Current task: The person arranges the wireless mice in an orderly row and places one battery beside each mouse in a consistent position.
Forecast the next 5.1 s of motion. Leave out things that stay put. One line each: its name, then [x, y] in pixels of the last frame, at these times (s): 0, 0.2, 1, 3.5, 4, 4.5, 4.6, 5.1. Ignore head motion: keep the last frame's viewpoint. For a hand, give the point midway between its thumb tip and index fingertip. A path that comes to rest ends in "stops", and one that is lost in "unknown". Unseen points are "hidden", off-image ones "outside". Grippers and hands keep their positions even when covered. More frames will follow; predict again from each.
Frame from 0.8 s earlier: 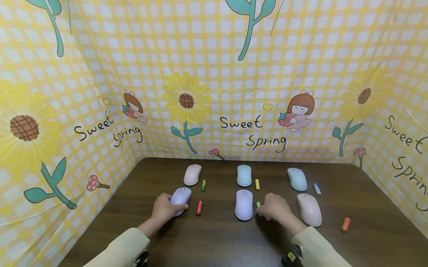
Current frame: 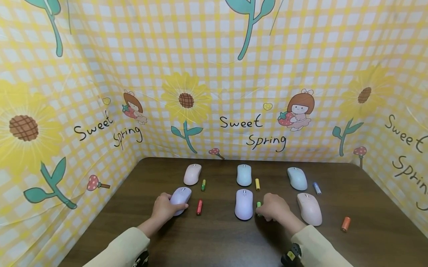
orange battery: [346, 223] [346, 223] [346, 223] hidden hidden [339, 215] [337, 215] [330, 213]

